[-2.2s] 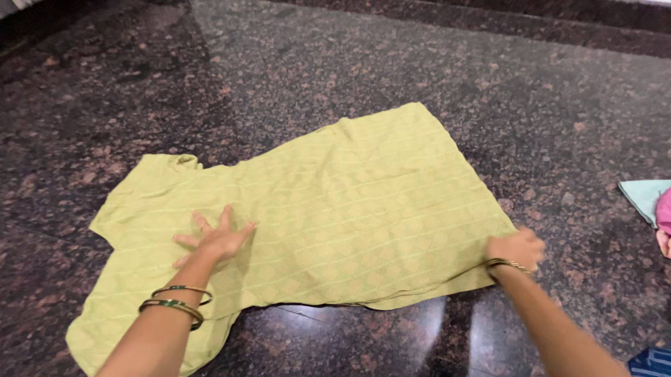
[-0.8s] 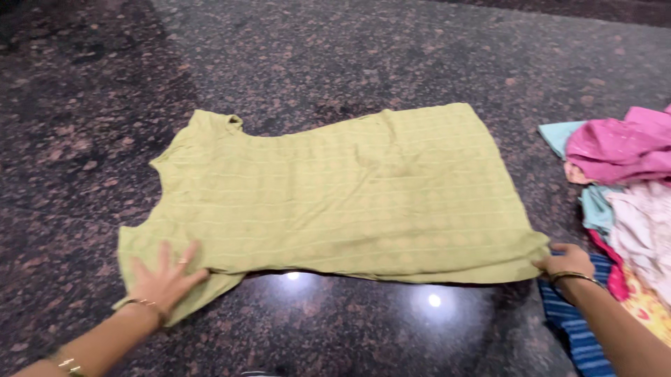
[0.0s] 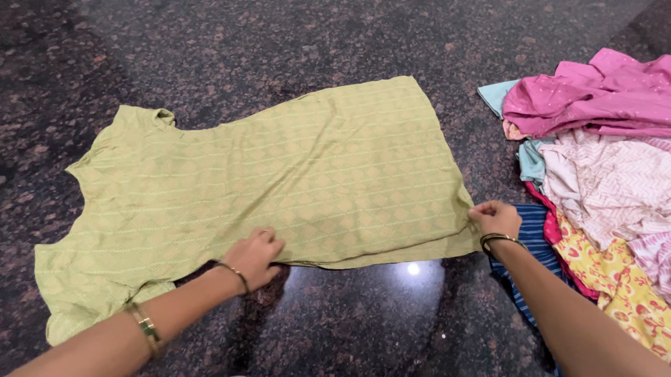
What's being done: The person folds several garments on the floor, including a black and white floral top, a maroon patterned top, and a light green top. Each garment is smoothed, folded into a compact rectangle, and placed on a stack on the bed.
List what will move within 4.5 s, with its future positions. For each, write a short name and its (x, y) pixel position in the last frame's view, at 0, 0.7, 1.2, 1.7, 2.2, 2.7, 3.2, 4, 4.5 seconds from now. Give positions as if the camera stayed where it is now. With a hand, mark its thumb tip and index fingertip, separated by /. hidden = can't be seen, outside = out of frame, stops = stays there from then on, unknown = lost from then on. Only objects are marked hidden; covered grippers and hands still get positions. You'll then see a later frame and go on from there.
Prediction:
light green top: (267, 188) (269, 193) (295, 188) (266, 188) (274, 183) (255, 218) stops
left hand: (277, 271)/(279, 243) (259, 282)/(264, 258) (106, 312)/(16, 352) (52, 350)/(35, 334) (136, 277)/(117, 251) (151, 271)/(111, 250) (143, 222)/(93, 195) (130, 225)/(71, 201) (192, 186)/(170, 171)
right hand: (472, 213)/(477, 214) (473, 239)/(489, 240) (367, 209)/(368, 194) (222, 261)/(224, 226) (263, 217)/(265, 190) (331, 208)/(333, 175) (210, 155)/(210, 151) (171, 170)/(153, 140) (305, 170)/(307, 147)

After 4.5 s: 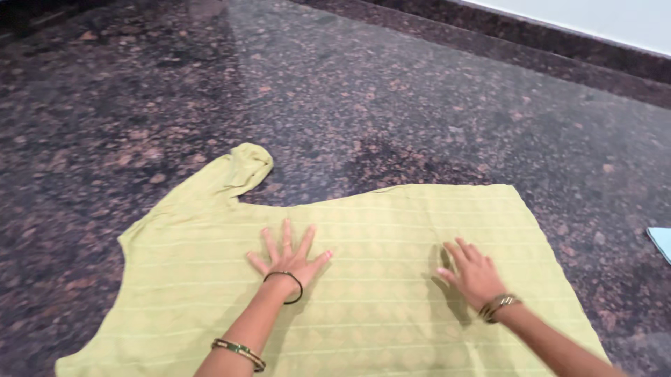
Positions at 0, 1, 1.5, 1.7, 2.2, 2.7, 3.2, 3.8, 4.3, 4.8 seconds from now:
light green top: (351, 298) (339, 290) (352, 306) (344, 307) (334, 315) (350, 316) (348, 308) (336, 306) (333, 302) (335, 307)
left hand: (329, 255)/(307, 227) (215, 200)/(217, 204) (203, 250)/(214, 237) (192, 285)/(205, 274) (205, 289)/(193, 297) (291, 292)/(288, 259) (155, 264)/(191, 278) (75, 285)/(163, 293) (170, 322)/(159, 325) (136, 347)/(150, 346)
right hand: (441, 273)/(446, 246) (417, 217)/(419, 209) (513, 241)/(507, 234) (520, 284)/(508, 271) (538, 320)/(540, 314) (461, 285)/(482, 259) (339, 230)/(339, 228) (215, 342)/(185, 337) (234, 304)/(224, 267) (198, 346)/(200, 342)

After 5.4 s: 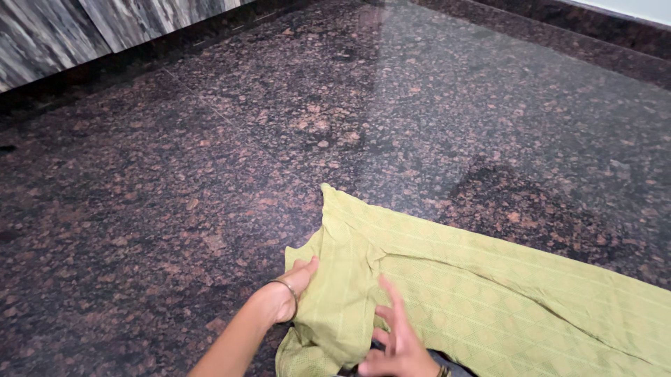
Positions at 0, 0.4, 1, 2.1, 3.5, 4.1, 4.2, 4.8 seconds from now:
light green top: (461, 298) (458, 295) (453, 291) (464, 287) (484, 273) (465, 265) (461, 264) (466, 266)
left hand: (319, 259)/(322, 267) (345, 293)/(355, 276) (331, 231)/(349, 215) (387, 248)/(379, 220) (360, 223)/(359, 195) (276, 248)/(281, 239) (282, 250)/(285, 238) (292, 231)/(291, 224)
right hand: (366, 360)/(379, 282) (345, 334)/(372, 298) (434, 241)/(430, 216) (484, 262)/(486, 243) (509, 279)/(500, 258) (330, 258)/(321, 254) (321, 214)/(321, 213) (418, 274)/(404, 260)

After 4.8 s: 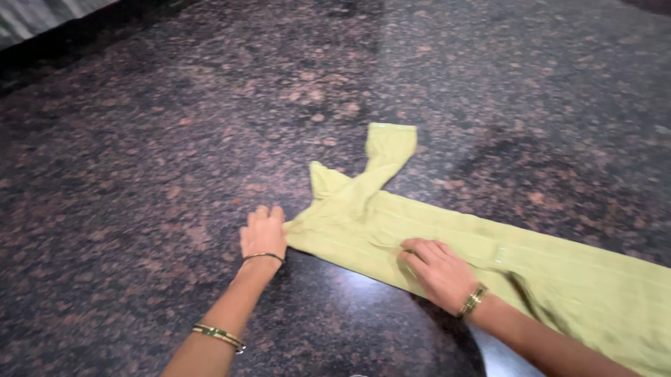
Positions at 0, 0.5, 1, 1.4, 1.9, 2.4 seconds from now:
light green top: (477, 264) (509, 268) (518, 277) (502, 276) (511, 277) (508, 279)
left hand: (279, 226)/(277, 217) (507, 296)/(504, 291) (498, 306)/(506, 296) (495, 314)/(506, 305) (505, 317)/(518, 297) (520, 327)/(547, 302)
right hand: (421, 272)/(406, 257) (549, 330)/(569, 309) outside outside outside outside

